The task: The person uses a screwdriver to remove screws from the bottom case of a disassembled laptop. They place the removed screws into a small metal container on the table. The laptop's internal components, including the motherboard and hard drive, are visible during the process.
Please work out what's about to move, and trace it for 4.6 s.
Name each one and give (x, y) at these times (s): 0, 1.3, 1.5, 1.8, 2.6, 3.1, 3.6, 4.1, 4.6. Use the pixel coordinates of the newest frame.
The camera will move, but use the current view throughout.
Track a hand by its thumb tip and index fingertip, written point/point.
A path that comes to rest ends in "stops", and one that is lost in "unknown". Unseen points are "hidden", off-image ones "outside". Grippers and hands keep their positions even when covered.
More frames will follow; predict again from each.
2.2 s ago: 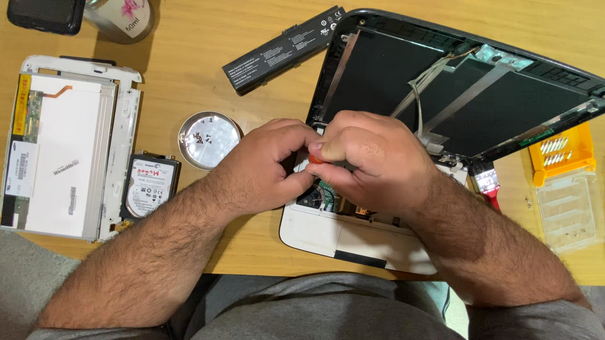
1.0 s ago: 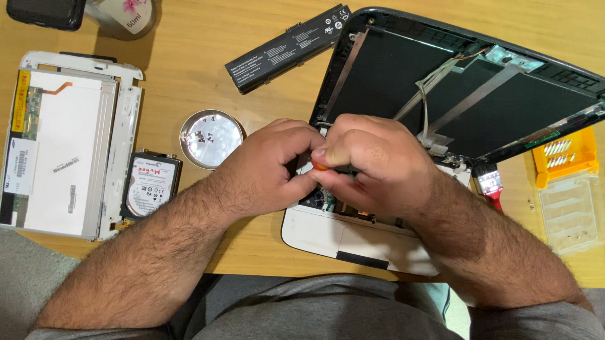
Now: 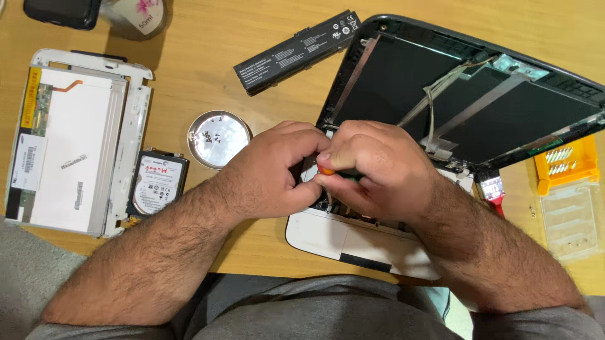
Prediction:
orange-red screwdriver: (326, 168) (325, 162) (324, 161) (326, 167) (328, 163) (328, 164) (370, 196) outside outside
left hand: (318, 180)/(328, 162) (204, 135)/(208, 127) (204, 133)/(212, 126) (212, 139)/(213, 134) (205, 132)/(196, 136) (206, 135)/(209, 128) (285, 208)/(276, 179) (302, 322)/(258, 310) (310, 320)/(260, 301)
right hand: (320, 179)/(328, 165) (320, 174)/(321, 158) (319, 175)/(320, 158) (319, 178)/(322, 168) (321, 174)/(325, 157) (320, 174)/(322, 155) (362, 198)/(371, 178) outside outside

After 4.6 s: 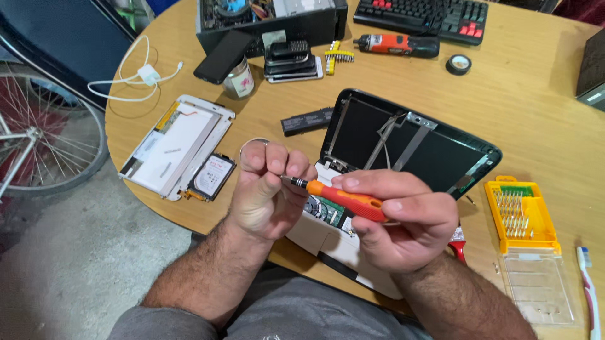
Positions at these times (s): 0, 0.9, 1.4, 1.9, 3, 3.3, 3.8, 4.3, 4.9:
orange-red screwdriver: (342, 198) (335, 204) (334, 202) (349, 194) (341, 214) (325, 208) (400, 200) (451, 225) (450, 227)
left hand: (275, 182)/(256, 170) (270, 184)/(253, 174) (276, 183)/(255, 171) (297, 198)/(279, 162) (299, 251)/(308, 221) (297, 247)/(307, 221) (298, 245)/(306, 221) (297, 249)/(304, 224) (296, 253)/(301, 227)
right hand: (359, 226)/(392, 207) (355, 234)/(386, 221) (349, 230)/(381, 217) (366, 223)/(396, 199) (341, 224)/(346, 207) (324, 219)/(327, 201) (408, 209)/(427, 197) (458, 230)/(471, 223) (445, 234)/(465, 225)

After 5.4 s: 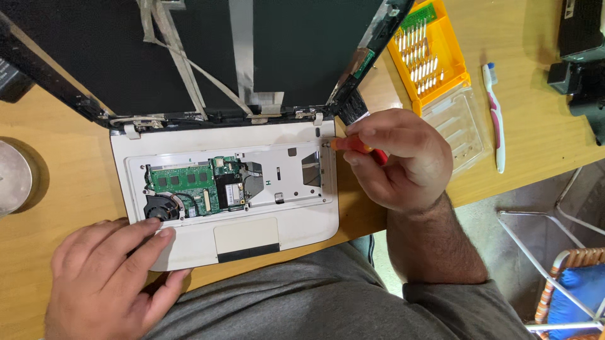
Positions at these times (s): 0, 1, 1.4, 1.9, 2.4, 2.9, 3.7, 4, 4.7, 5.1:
orange-red screwdriver: (350, 144) (355, 148) (362, 137) (358, 140) (347, 145) (349, 136) (333, 136) (338, 125) (338, 141) (349, 144)
right hand: (348, 150)/(370, 139) (335, 150)/(362, 156) (329, 146)/(365, 142) (340, 147)/(356, 137) (328, 147)/(345, 150) (342, 148)/(350, 151) (326, 147)/(344, 143) (333, 137)/(341, 133) (327, 147)/(341, 148) (329, 146)/(354, 146)

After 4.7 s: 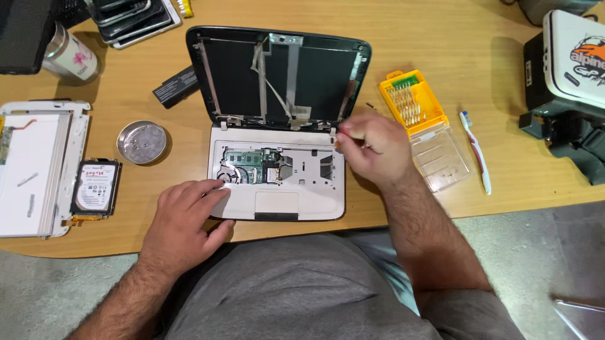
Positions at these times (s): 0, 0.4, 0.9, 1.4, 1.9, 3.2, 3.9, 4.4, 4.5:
orange-red screwdriver: (340, 132) (347, 134) (345, 134) (351, 136) (344, 137) (344, 136) (354, 132) (370, 151) (368, 160)
right hand: (333, 136)/(342, 137) (334, 136)/(350, 135) (331, 134)/(344, 135) (343, 132)/(360, 131) (332, 137)/(345, 136) (339, 138)/(353, 131) (346, 133)/(359, 123) (365, 155)/(390, 148) (374, 162)/(400, 158)

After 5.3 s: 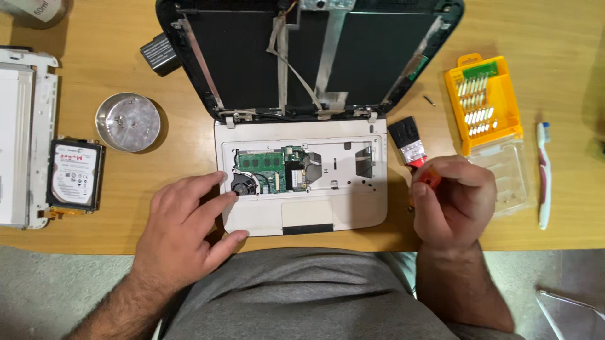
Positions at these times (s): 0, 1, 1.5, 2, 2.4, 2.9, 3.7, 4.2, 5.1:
orange-red screwdriver: (427, 181) (367, 181) (370, 175) (363, 183) (359, 185) (352, 188) stops
left hand: (244, 233)/(231, 199) (221, 234)/(214, 205) (85, 147)/(87, 138) (122, 132)/(126, 131) (115, 132)/(122, 141) (118, 122)/(126, 116) (107, 117)/(111, 110) (126, 113)/(130, 102) (248, 143)/(269, 135)
right hand: (421, 181)/(439, 171) (380, 184)/(395, 169) (382, 169)/(395, 156) (369, 186)/(384, 168) (362, 190)/(372, 171) (355, 191)/(362, 174) (347, 189)/(354, 171) (345, 191)/(353, 174) (343, 190)/(349, 173)

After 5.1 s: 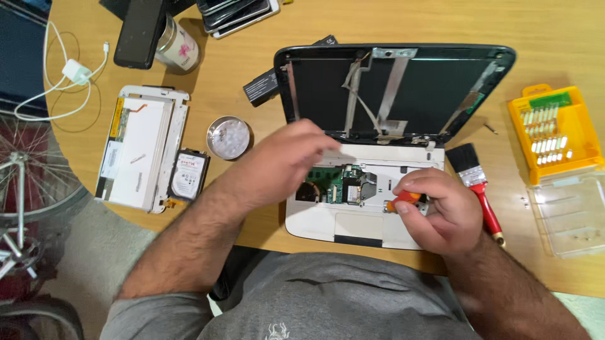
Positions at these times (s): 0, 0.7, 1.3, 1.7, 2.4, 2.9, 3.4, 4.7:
orange-red screwdriver: (405, 198) (409, 191) (420, 185) (423, 182) (416, 189) (410, 197) (418, 205) (373, 206)
left hand: (318, 155)/(335, 149) (362, 174)/(366, 171) (368, 175)/(370, 171) (368, 172)/(370, 168) (368, 168)/(371, 165) (370, 175)/(373, 172) (363, 190)/(370, 165) (341, 211)/(339, 203)
right hand: (398, 203)/(404, 186) (416, 195)/(427, 180) (437, 199)/(465, 191) (440, 195)/(468, 189) (423, 206)/(458, 199) (421, 223)/(449, 214) (434, 227)/(466, 221) (376, 211)/(381, 199)

